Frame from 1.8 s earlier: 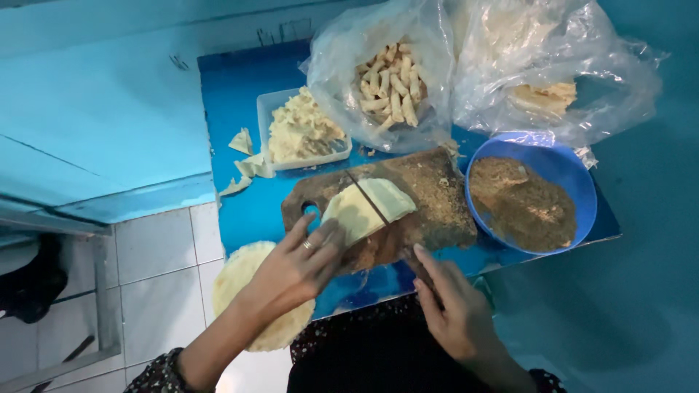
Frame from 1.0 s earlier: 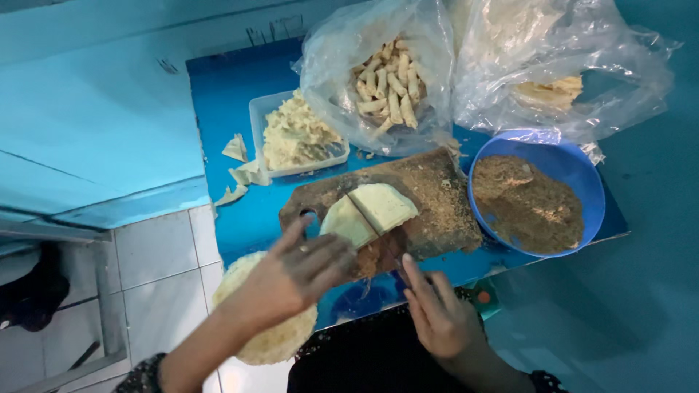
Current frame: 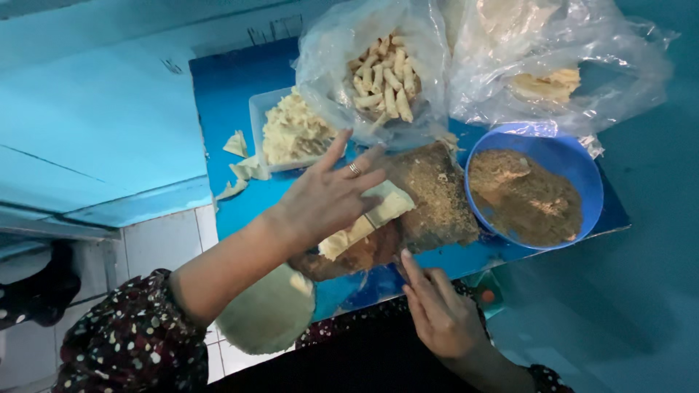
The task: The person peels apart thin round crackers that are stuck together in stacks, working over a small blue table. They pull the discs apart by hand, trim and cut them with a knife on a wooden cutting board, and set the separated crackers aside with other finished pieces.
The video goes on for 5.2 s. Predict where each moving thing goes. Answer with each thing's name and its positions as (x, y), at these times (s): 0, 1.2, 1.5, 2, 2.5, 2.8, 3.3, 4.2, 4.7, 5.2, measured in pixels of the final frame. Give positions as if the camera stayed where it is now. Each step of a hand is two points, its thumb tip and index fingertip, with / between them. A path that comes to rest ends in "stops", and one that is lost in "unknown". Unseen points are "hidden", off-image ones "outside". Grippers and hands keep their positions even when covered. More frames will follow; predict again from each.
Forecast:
knife with dark wooden handle: (389, 246) (369, 218) (369, 218) (368, 211) (383, 234) (424, 251) (412, 213) (400, 229) (474, 219) (548, 150)
folded half-moon stack of crackers: (367, 217) (365, 204) (366, 204) (359, 196) (361, 195) (360, 193) (352, 180) (315, 195) (353, 173) (341, 196)
left hand: (348, 221)/(371, 200) (351, 196)/(349, 201) (350, 192)/(346, 195) (336, 208)/(354, 197) (337, 210)/(359, 193) (339, 199)/(368, 170) (342, 200)/(322, 163) (313, 196)/(294, 168) (337, 177)/(331, 151) (337, 209)/(326, 168)
right hand: (406, 291)/(407, 252) (392, 257)/(378, 218) (393, 257)/(379, 221) (387, 254)/(377, 218) (411, 279)/(401, 242) (470, 306)/(456, 264) (434, 252)/(429, 215) (412, 255)/(404, 217) (497, 268)/(500, 234) (554, 206)/(579, 171)

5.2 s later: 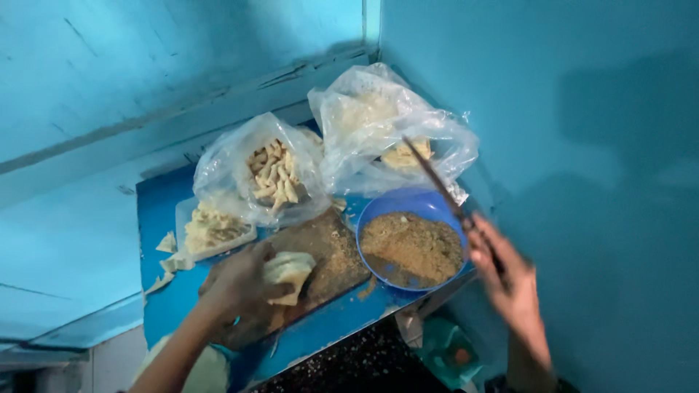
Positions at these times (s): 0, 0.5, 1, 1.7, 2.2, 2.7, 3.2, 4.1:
knife with dark wooden handle: (452, 203) (402, 113) (400, 74) (410, 102) (383, 134) (353, 169) (437, 182) (423, 179)
folded half-moon stack of crackers: (286, 275) (286, 282) (380, 186) (402, 150) (382, 160) stops
stack of round pale crackers: (188, 369) (188, 369) (188, 369) (188, 369) (188, 369) (205, 378) (200, 384) (180, 389)
left hand: (286, 289)/(274, 251) (288, 299)/(277, 270) (383, 204)/(382, 178) (400, 146)/(384, 130) (216, 350)/(188, 326) (224, 368)/(186, 339) (195, 375)/(173, 355) (173, 389)/(148, 368)
right hand: (473, 251)/(482, 217) (419, 140)/(431, 111) (430, 107)/(446, 110) (407, 108)/(417, 97) (435, 259)/(424, 235) (397, 194)/(391, 170) (467, 197)/(462, 174) (447, 181)/(443, 164)

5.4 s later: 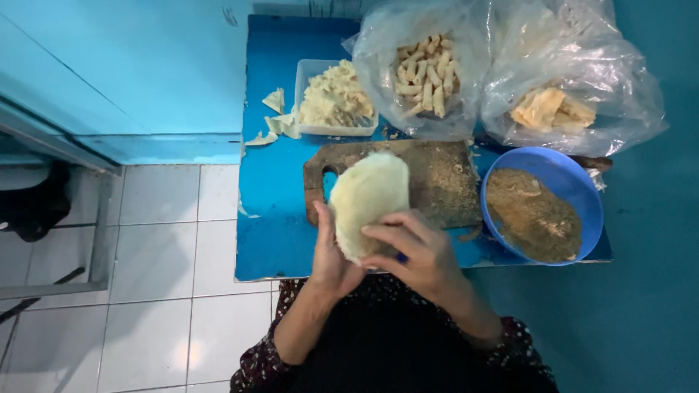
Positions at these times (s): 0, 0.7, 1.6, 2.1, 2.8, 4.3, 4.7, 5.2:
stack of round pale crackers: (368, 205) (375, 213) (371, 227) (381, 224) (380, 225) (343, 231) (306, 223) (266, 227)
thin round cracker: hidden hidden hidden hidden hidden (373, 224) (408, 203) (382, 187)
left hand: (313, 206)/(369, 190) (388, 240)/(371, 195) (353, 242)/(346, 226) (358, 243)/(359, 227) (358, 238)/(355, 217) (339, 238)/(320, 228) (276, 229)/(267, 218) (246, 238)/(243, 225)
right hand: (370, 264)/(372, 232) (388, 226)/(380, 222) (361, 258)/(368, 250) (381, 248)/(378, 239) (391, 243)/(393, 239) (381, 227)/(378, 211) (456, 203)/(447, 193) (393, 220)/(383, 211)

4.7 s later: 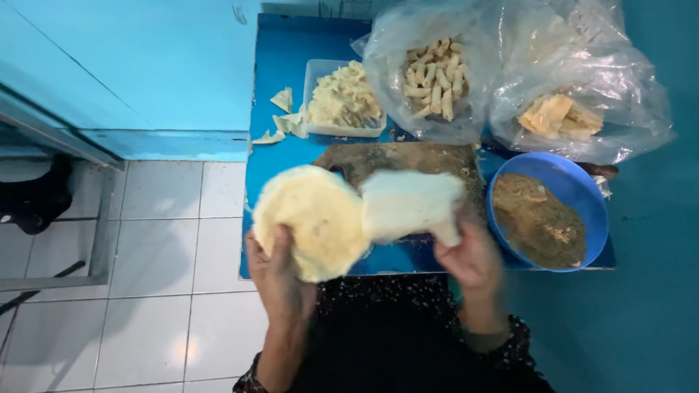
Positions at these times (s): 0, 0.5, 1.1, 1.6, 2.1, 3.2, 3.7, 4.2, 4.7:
stack of round pale crackers: (311, 223) (270, 227) (280, 225) (284, 225) (285, 223) (349, 231) (341, 229) stops
thin round cracker: (412, 205) (386, 189) (384, 191) (379, 192) (388, 193) stops
left hand: (279, 227)/(270, 217) (249, 236)/(246, 223) (261, 232)/(261, 220) (262, 231)/(263, 218) (265, 231)/(267, 217) (334, 241)/(331, 236) (347, 250)/(321, 234) (327, 238)/(308, 224) (341, 248)/(311, 228)
right hand: (460, 207)/(451, 196) (397, 221)/(387, 212) (382, 201)/(371, 189) (414, 191)/(417, 174) (418, 194)/(428, 176) (365, 239)/(361, 229) (367, 243)/(364, 240) (358, 256)/(358, 248) (361, 255)/(361, 249)

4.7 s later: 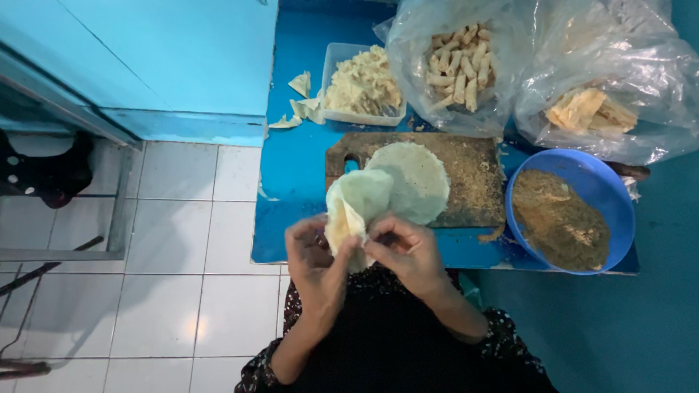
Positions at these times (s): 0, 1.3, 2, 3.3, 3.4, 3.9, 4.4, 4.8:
stack of round pale crackers: (355, 215) (351, 222) (346, 226) (330, 236) (334, 236) (319, 251) (284, 259) (284, 261)
thin round cracker: hidden hidden hidden (390, 225) (384, 220) (398, 232) (447, 128) (402, 178)
left hand: (353, 238)/(323, 216) (339, 231)/(334, 229) (346, 234)/(334, 215) (303, 237)/(312, 226) (312, 242)/(317, 235) (287, 225)/(294, 218) (260, 231)/(268, 231) (261, 235)/(269, 231)
right hand: (371, 246)/(372, 240) (373, 230)/(373, 218) (363, 243)/(365, 235) (425, 202)/(395, 184) (407, 237)/(388, 188) (426, 214)/(412, 200) (446, 167)/(439, 150) (422, 208)/(413, 202)

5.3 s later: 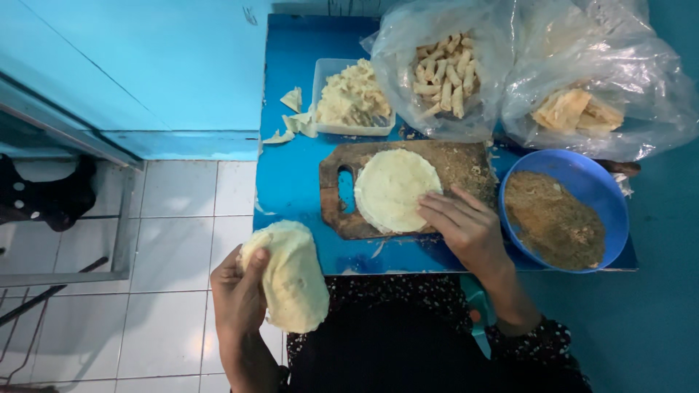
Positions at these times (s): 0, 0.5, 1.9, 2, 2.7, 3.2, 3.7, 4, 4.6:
stack of round pale crackers: (287, 275) (335, 245) (357, 231) (358, 241) (333, 245) (278, 244) (284, 245) (289, 246) (325, 223)
thin round cracker: hidden hidden hidden (384, 236) (385, 253) (498, 190) (396, 187) stops
left hand: (259, 249)/(269, 243) (302, 235)/(317, 221) (366, 257)/(361, 239) (354, 253)/(350, 240) (329, 249)/(312, 253) (265, 245)/(251, 240) (271, 245)/(258, 241) (276, 244)/(264, 237) (305, 231)/(312, 213)
right hand: (432, 218)/(423, 210) (365, 285)/(367, 252) (390, 235)/(381, 206) (386, 231)/(378, 205) (397, 232)/(381, 221) (522, 180)/(514, 167) (422, 212)/(406, 203) (430, 211)/(416, 204) (351, 271)/(347, 252)

